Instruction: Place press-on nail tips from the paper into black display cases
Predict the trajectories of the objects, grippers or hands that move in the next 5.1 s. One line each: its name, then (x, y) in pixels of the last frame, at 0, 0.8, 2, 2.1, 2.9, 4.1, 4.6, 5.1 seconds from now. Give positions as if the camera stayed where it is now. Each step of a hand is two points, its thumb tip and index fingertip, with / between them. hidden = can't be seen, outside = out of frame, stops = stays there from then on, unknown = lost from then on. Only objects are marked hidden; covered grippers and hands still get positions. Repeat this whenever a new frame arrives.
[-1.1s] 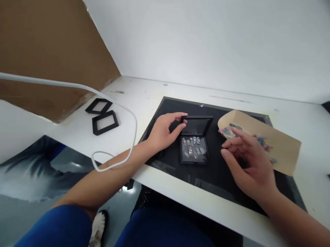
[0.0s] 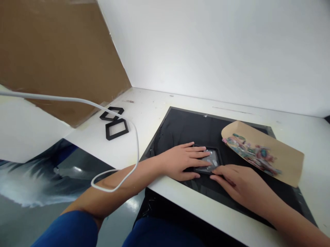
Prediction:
black display case filled with nail tips: (207, 161) (150, 104) (130, 98) stops
black hinged display case: (112, 113) (112, 113) (134, 97) (137, 95) (241, 168) (232, 181) (232, 171) (207, 148)
left hand: (200, 178)/(211, 165) (148, 110)/(145, 103) unknown
right hand: (213, 176)/(213, 177) (217, 171)/(211, 164) (212, 176)/(206, 164) (213, 177)/(206, 164) (237, 186)/(259, 140) (245, 182)/(221, 150) (270, 181)/(219, 150) (232, 168)/(214, 152)

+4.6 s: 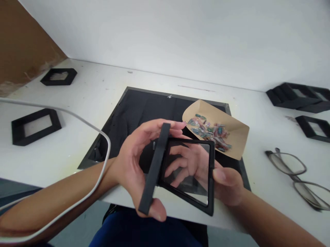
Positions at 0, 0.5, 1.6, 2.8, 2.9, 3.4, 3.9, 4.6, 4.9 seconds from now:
black hinged display case: (175, 173) (152, 143) (163, 129) stops
pale blue nail tip: hidden hidden hidden (237, 160) (201, 161) (181, 155) (184, 167) (182, 188) (183, 156)
left hand: (164, 232)/(171, 124) (129, 158)/(147, 96) (163, 129)/(162, 114) (172, 150)/(179, 149) (178, 164)/(182, 151) (177, 157)/(186, 156) (173, 162)/(181, 161) (181, 173)/(176, 180) (169, 155)/(171, 160)
right hand: (213, 180)/(171, 141) (186, 157)/(169, 143) (207, 138)/(207, 139) (224, 165)/(228, 161) (199, 162)/(202, 160) (184, 154)/(180, 155) (186, 172)/(188, 167) (177, 199)/(172, 170) (182, 164)/(179, 152)

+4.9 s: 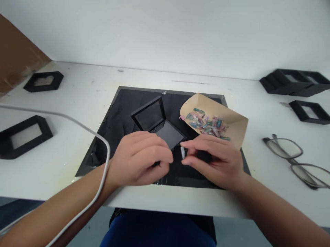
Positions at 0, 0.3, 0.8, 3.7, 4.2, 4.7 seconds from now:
black hinged display case: (160, 127) (161, 128) (176, 143) (177, 149) stops
brown paper tray of nail tips: (214, 121) (216, 117) (210, 115) stops
pale blue nail tip: (183, 152) (186, 133) (190, 138) (170, 154) stops
dark teal nail tip: hidden hidden hidden hidden (221, 137) (210, 152)
left hand: (169, 153)/(171, 158) (172, 152)/(174, 135) (175, 189)/(189, 173) (173, 224)/(149, 229) (176, 211)/(163, 215) (182, 210)/(175, 212)
right hand: (182, 160)/(179, 149) (188, 138)/(186, 130) (190, 143)/(189, 134) (197, 133)/(194, 129) (223, 134)/(217, 132) (213, 145)/(209, 156)

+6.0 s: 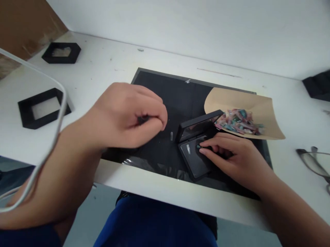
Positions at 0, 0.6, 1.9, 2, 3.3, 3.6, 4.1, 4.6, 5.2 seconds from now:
gray-green nail tip: (172, 137) hidden (177, 153) (182, 150) (195, 185) (199, 189) hidden hidden (211, 187)
left hand: (158, 120)/(160, 132) (173, 140)/(172, 132) (173, 140)/(174, 151) (174, 146)/(177, 150) (194, 188)/(190, 187) (197, 199)/(194, 196) (202, 185)/(193, 204) (203, 198)/(203, 200) (205, 190)/(200, 185)
right hand: (203, 150)/(200, 148) (201, 148)/(202, 144) (215, 145)/(210, 147) (217, 146)/(210, 145) (199, 194)/(195, 174) (195, 199)/(194, 178) (212, 185)/(193, 176) (210, 181)/(196, 184) (212, 179)/(199, 175)

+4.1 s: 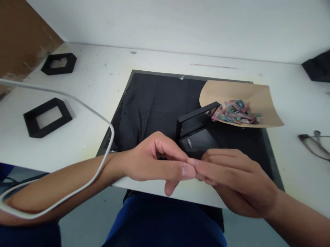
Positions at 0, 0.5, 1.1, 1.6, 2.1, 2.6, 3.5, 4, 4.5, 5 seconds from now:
gray-green nail tip: hidden hidden (206, 177) (203, 181) (201, 174) (196, 140) (193, 144) (187, 149) stops
left hand: (196, 175)/(190, 195) (199, 188)/(200, 191) (200, 180)/(196, 176) (202, 182)/(195, 179) (203, 172)/(199, 179) (183, 151)/(169, 189) (193, 178)/(185, 172) (188, 173)/(193, 161) (186, 173)/(176, 170) (184, 171)/(177, 171)
right hand: (209, 176)/(186, 167) (206, 172)/(192, 176) (208, 171)/(193, 166) (200, 193)/(192, 170) (195, 185)/(199, 169) (200, 146)/(197, 139) (198, 148)/(196, 148) (253, 109)/(253, 104) (239, 111)/(238, 104) (230, 113)/(225, 110)

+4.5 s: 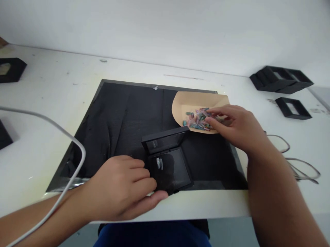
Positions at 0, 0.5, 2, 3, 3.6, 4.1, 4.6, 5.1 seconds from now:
greenish nail tip: hidden hidden hidden hidden hidden (216, 109) (234, 107) (215, 107)
left hand: (160, 191)/(150, 190) (158, 189)/(150, 191) (160, 219)/(156, 202) (162, 202)/(158, 206) (160, 212)/(155, 213) (158, 212)/(151, 216) (158, 212)/(153, 214) (159, 203)/(151, 207)
right hand: (206, 120)/(206, 113) (200, 122)/(196, 119) (211, 115)/(204, 109) (204, 121)/(197, 113) (204, 123)/(203, 124) (217, 105)/(220, 108) (237, 102)/(234, 111) (215, 107)/(217, 108)

